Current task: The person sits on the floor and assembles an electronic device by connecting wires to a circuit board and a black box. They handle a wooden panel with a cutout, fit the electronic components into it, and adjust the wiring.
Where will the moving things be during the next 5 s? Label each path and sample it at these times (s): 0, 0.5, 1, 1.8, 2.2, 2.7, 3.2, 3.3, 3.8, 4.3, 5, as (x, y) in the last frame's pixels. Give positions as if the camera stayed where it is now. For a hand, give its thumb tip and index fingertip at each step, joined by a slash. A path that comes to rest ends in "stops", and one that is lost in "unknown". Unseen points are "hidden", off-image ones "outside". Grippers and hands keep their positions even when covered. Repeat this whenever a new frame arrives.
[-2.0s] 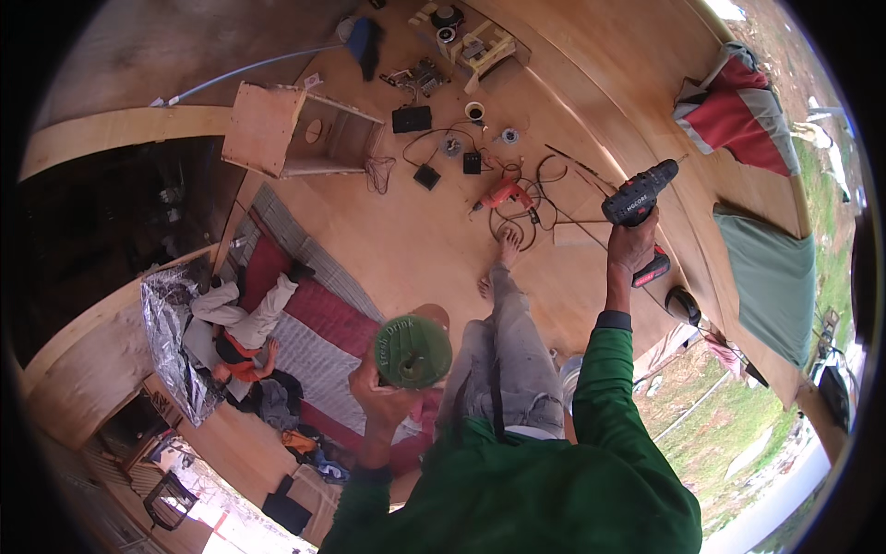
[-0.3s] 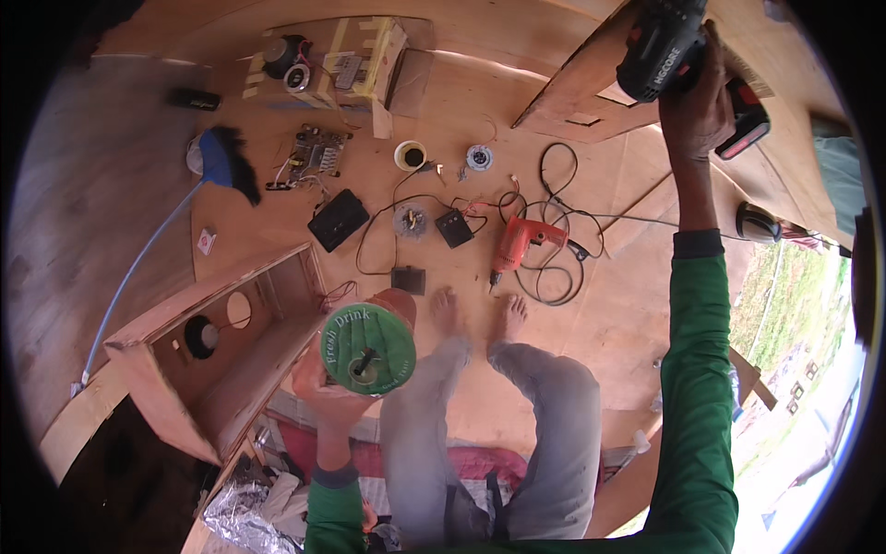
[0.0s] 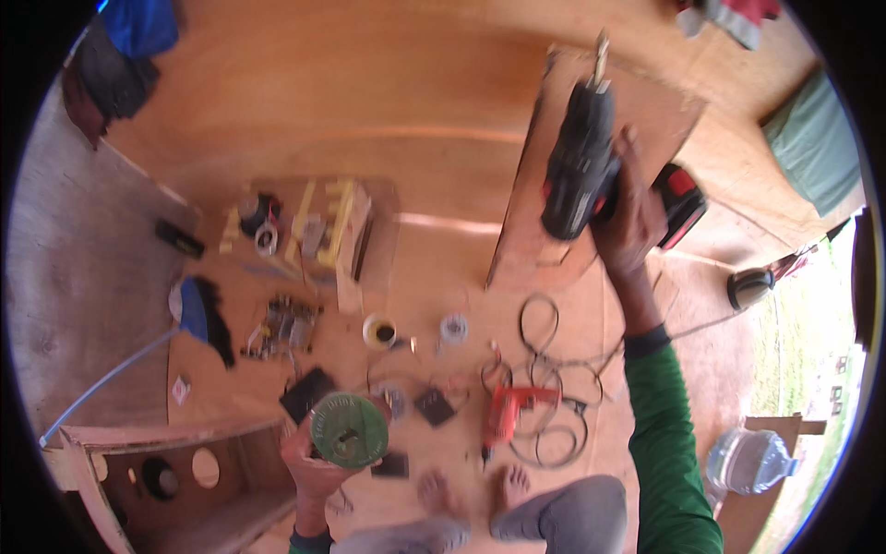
black cordless drill: (584, 163) (571, 294) (602, 330) (597, 328) (584, 352) stops
drink cup with green lid: (349, 428) (389, 408) (404, 443) (461, 450) (454, 455) (452, 456) (442, 511) (440, 524) (435, 527) (435, 519) (421, 215)
left hand: (373, 451)/(336, 407) (411, 436)/(382, 397) (419, 463)/(394, 428) (465, 468)/(448, 433) (462, 472)/(442, 436) (448, 478)/(429, 448) (468, 481)/(460, 474) (467, 480)/(460, 474) (467, 482)/(456, 478) stops
right hand: (615, 169)/(624, 138) (581, 305)/(588, 284) (606, 341)/(608, 320) (612, 347)/(604, 319) (510, 434)/(484, 409) (461, 473)/(437, 457) (462, 523)/(441, 528) (457, 537)/(438, 547) (440, 536)/(448, 551) (452, 548)/(427, 543) (412, 223)/(415, 192)

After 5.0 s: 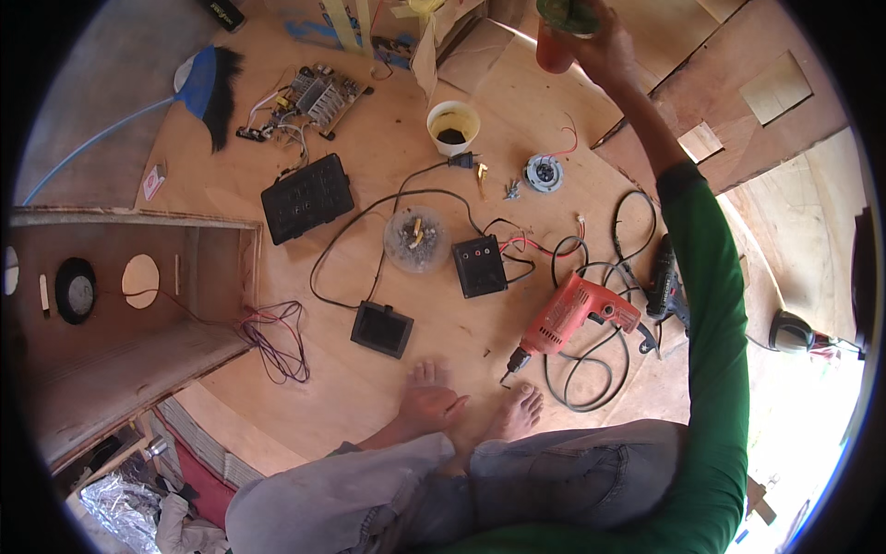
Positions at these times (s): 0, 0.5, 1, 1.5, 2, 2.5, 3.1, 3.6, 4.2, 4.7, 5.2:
drink cup with green lid: (562, 30) (570, 47) (578, 45) (570, 46) stops
red and black speaker wire bundle: (277, 339) (277, 339) (277, 339) (277, 339) (277, 339) (277, 339) (277, 339) (277, 339) (277, 339) (282, 333) (219, 299)
left hand: (463, 400)/(446, 391) (464, 400)/(451, 387) (474, 392)/(460, 380) (343, 331)/(346, 339) (341, 331)/(323, 307) (308, 362)/(319, 342) (299, 398)/(330, 384) (284, 448)/(306, 435) (251, 465)/(256, 441) (264, 419)/(233, 421) (266, 421)/(234, 423)
right hand: (552, 28)/(569, 3) (562, 40)/(590, 27) (581, 47)/(607, 27) (610, 206)/(614, 167) (576, 321)/(569, 293) (556, 399)/(542, 385) (462, 347)/(475, 324) (446, 334)/(450, 314) (301, 353)/(297, 292) (299, 335)/(283, 301) (225, 294)/(222, 274)

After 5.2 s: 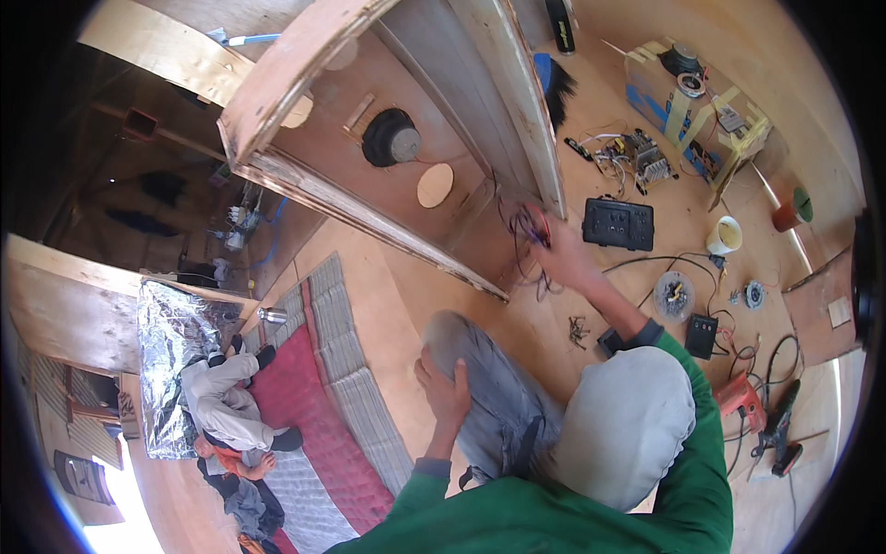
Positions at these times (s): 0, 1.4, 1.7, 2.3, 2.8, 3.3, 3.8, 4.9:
red and black speaker wire bundle: (530, 247) (481, 244) stops
left hand: (462, 364)/(425, 347) (449, 356)/(419, 342) (434, 375)/(413, 349) (622, 345)/(600, 286) (625, 365)/(610, 301) (630, 365)/(611, 307) (627, 361)/(606, 304) (650, 315)/(643, 306)
right hand: (532, 247)/(534, 231) (543, 274)/(538, 252) (666, 374)/(673, 362) (665, 386)/(674, 375) (673, 381)/(692, 375) (672, 385)/(690, 377) (671, 383)/(689, 377) (687, 369)/(715, 351)

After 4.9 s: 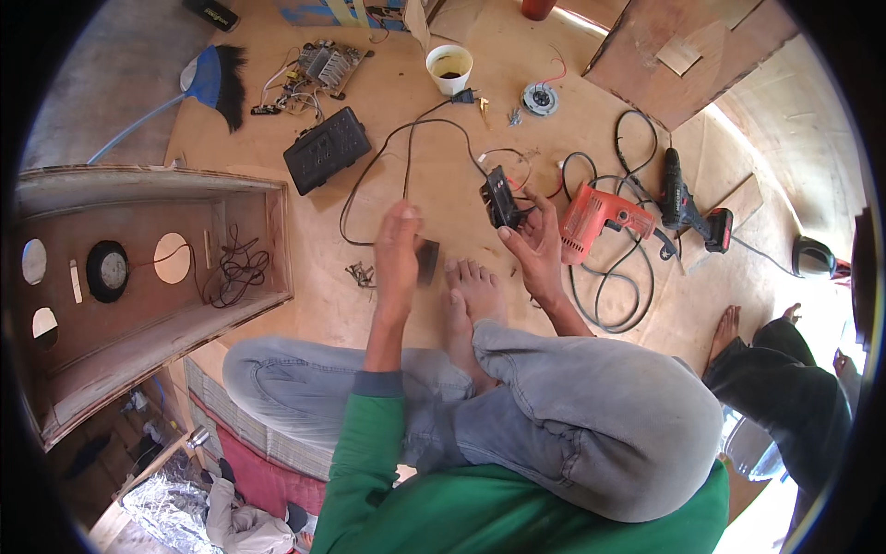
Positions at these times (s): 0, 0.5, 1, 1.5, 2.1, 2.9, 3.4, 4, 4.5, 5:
black socket plate with circuit board and wires: (501, 198) (505, 206) (501, 205) (493, 213) (535, 193) (460, 212) (414, 234) (425, 233) (427, 228) (445, 219)
left hand: (409, 212)/(408, 203) (435, 210)/(472, 201) (442, 219)/(462, 208) (433, 222)/(450, 209) (422, 221)/(436, 207) (394, 224)/(432, 206) (369, 235)/(418, 211) (379, 227)/(429, 203) (378, 225)/(435, 201) (453, 238)/(430, 186)
right hand: (498, 232)/(527, 188) (534, 229)/(504, 200) (520, 245)/(518, 189) (524, 261)/(514, 191) (592, 206)/(514, 192) (477, 262)/(494, 187) (421, 283)/(442, 209) (434, 287)/(455, 207) (438, 279)/(463, 204) (457, 269)/(488, 193)

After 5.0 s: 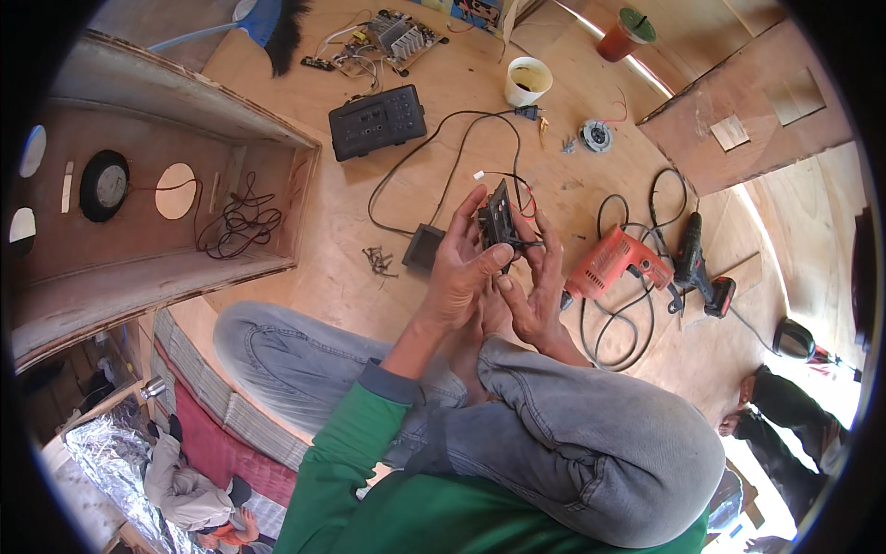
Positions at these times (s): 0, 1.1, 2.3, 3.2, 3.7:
black socket plate with circuit board and wires: (500, 226) (431, 197) (114, 147) hidden (46, 271)
wooden panel with two rectangular cutouts: (755, 114) (763, 110) (810, 185) (806, 169) (726, 152)
left hand: (507, 247)/(485, 189) (377, 206)/(436, 182) (50, 244)/(147, 74) unknown
right hand: (498, 279)/(541, 212) (761, 157)/(758, 172) (812, 256)/(801, 232) (779, 251)/(754, 220) (720, 233)/(699, 209)

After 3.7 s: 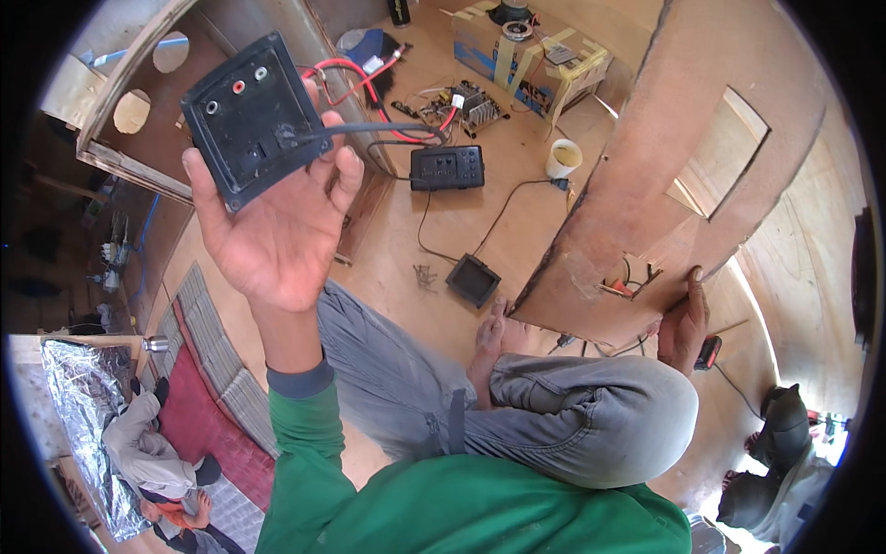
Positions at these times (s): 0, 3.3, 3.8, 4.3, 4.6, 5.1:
black socket plate with circuit board and wires: (256, 120) hidden outside (321, 97) (352, 172) (364, 187)
wooden panel with two rectangular cutouts: (678, 194) (847, 226) (567, 276) (455, 379) (443, 371) (443, 371)

